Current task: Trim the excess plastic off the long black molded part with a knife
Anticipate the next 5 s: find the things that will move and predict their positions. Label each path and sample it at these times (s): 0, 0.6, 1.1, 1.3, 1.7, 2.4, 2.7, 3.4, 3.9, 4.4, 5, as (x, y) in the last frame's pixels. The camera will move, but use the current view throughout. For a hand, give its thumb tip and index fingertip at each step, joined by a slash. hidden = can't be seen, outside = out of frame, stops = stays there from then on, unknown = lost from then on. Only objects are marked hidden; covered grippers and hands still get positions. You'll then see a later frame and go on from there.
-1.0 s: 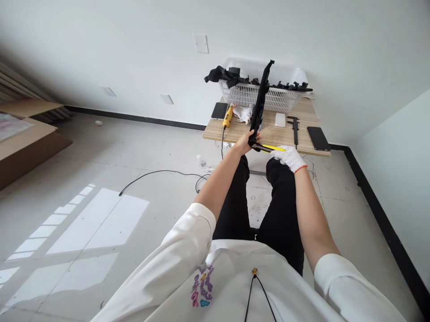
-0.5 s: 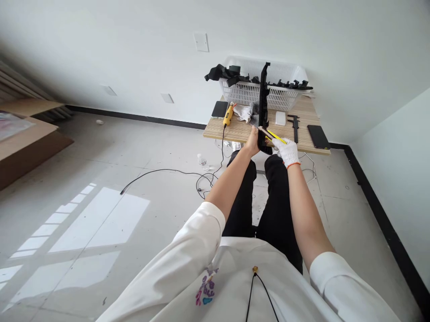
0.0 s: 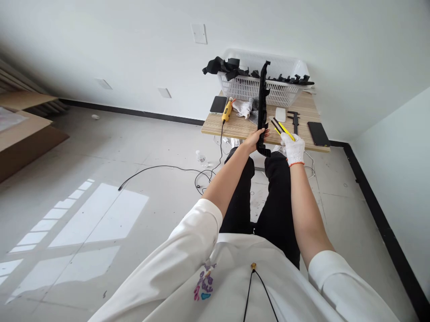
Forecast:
long black molded plastic part: (262, 111) (261, 112) (261, 114) (260, 114) (261, 114) (261, 114) (262, 114) (261, 113) (261, 116) (262, 118) (262, 120)
yellow utility knife: (284, 131) (281, 133) (277, 137) stops
left hand: (264, 128)/(267, 128) (262, 129)/(265, 127) (257, 125)/(264, 126) (256, 124)/(264, 124) (257, 125)/(264, 125) (259, 125)/(260, 120) (259, 125)/(260, 119) (259, 124)/(260, 120) (258, 123)/(258, 118) (260, 125)/(261, 122) (259, 123)/(264, 128)
right hand: (281, 133)/(281, 137) (280, 137)/(280, 140) (278, 139)/(278, 144) stops

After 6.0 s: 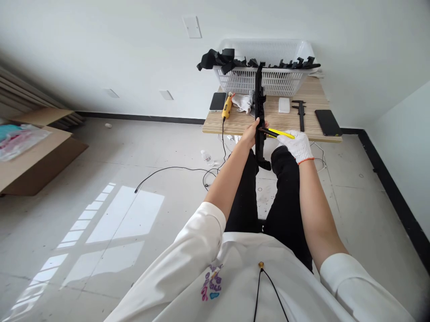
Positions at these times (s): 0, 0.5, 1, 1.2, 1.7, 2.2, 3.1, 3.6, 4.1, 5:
long black molded plastic part: (259, 116) (260, 117) (260, 116) (261, 115) (262, 114) (277, 110) (299, 116) (286, 106) (281, 106) (280, 108)
yellow utility knife: (278, 133) (279, 133) (279, 132) (279, 131) (281, 127) (284, 131) (284, 126) (278, 122) stops
right hand: (278, 137)/(281, 134) (278, 136)/(281, 134) (278, 136)/(281, 134) (278, 135)/(281, 132) (281, 130)/(284, 132) (283, 136)/(285, 138) (286, 130)/(286, 132) (279, 125)/(279, 127) (278, 123)/(278, 125) (277, 127)/(276, 126)

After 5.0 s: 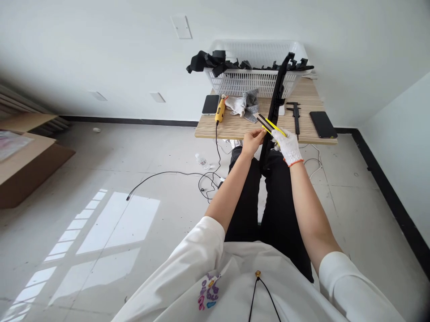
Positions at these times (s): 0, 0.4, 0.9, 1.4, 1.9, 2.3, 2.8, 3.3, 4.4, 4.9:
long black molded plastic part: (274, 111) (273, 115) (268, 117) (278, 117) (269, 128) (269, 121) (270, 116) (274, 116) (269, 121) (261, 123)
yellow utility knife: (271, 126) (271, 130) (270, 133) (274, 135) (269, 135) (270, 135) (269, 135) (272, 137) (293, 133) (287, 122)
left hand: (268, 129)/(268, 131) (270, 131)/(270, 136) (267, 132)/(267, 139) (275, 141)/(269, 146) (272, 141)/(271, 144) (272, 141)/(271, 141) (271, 142)/(269, 142) (273, 144)/(271, 143) (271, 143)/(266, 144) (259, 139)/(257, 139)
right hand: (272, 130)/(271, 129) (271, 134)/(271, 134) (269, 137)/(270, 138) (274, 137)/(275, 140) (269, 138)/(270, 140) (269, 138)/(270, 137) (270, 139)/(270, 137) (273, 141)/(273, 138) (293, 137)/(296, 132) (287, 127)/(289, 123)

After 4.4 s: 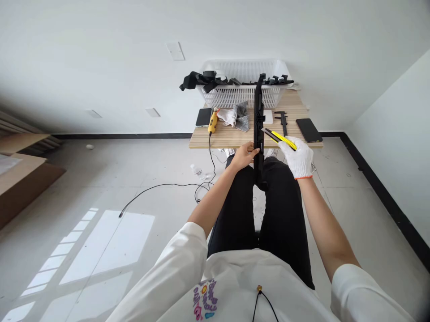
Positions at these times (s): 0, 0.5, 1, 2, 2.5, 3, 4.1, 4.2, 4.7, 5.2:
long black molded plastic part: (258, 130) (251, 131) (244, 144) (244, 140) (245, 140) (248, 138) (245, 143) (246, 143) (242, 151) (238, 150)
yellow utility knife: (281, 140) (275, 130) (263, 135) (263, 137) (262, 136) (269, 139) (277, 140) (277, 139) (266, 147) (263, 149)
left hand: (262, 150)/(257, 151) (250, 147)/(248, 146) (245, 146)/(242, 147) (242, 147)/(241, 152) (249, 142)/(243, 142) (248, 127)/(253, 136) (253, 137)/(254, 132) (254, 143)/(254, 133) (249, 156)/(246, 145) (247, 157)/(244, 147)
right hand: (280, 143)/(284, 139) (275, 134)/(277, 131) (264, 140)/(264, 133) (263, 141)/(263, 134) (263, 140)/(263, 134) (269, 145)/(272, 141) (277, 147)/(280, 140) (277, 147)/(280, 140) (266, 153)/(267, 144) (263, 156)/(265, 148)

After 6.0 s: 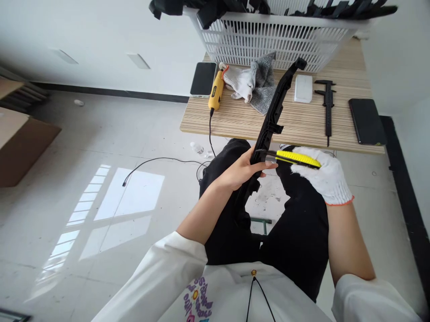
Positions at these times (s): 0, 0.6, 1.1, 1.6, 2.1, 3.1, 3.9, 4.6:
yellow utility knife: (292, 157) (286, 159) (285, 159) (281, 162) (278, 166) stops
left hand: (274, 163)/(273, 149) (276, 164)/(273, 152) (274, 162)/(270, 148) (271, 163)/(268, 149) (274, 170)/(271, 152) (264, 172)/(267, 164) stops
right hand: (290, 165)/(293, 149) (288, 166)/(288, 150) (286, 166)/(285, 150) (283, 168)/(283, 153) (281, 174)/(280, 164) (277, 174)/(292, 176) (277, 173)/(292, 170) (276, 173)/(292, 169)

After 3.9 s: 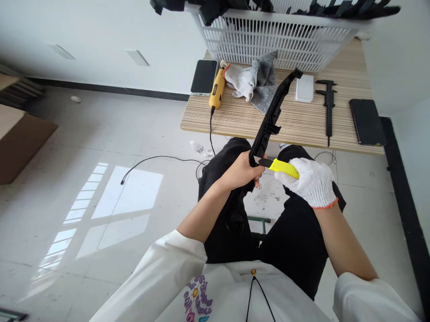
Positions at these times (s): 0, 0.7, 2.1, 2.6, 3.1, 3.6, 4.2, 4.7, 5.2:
left hand: (261, 171)/(266, 164) (262, 171)/(265, 163) (259, 173)/(263, 166) (259, 174)/(261, 168) (262, 172)/(264, 165) (277, 179)/(267, 164) (278, 178)/(267, 162) stops

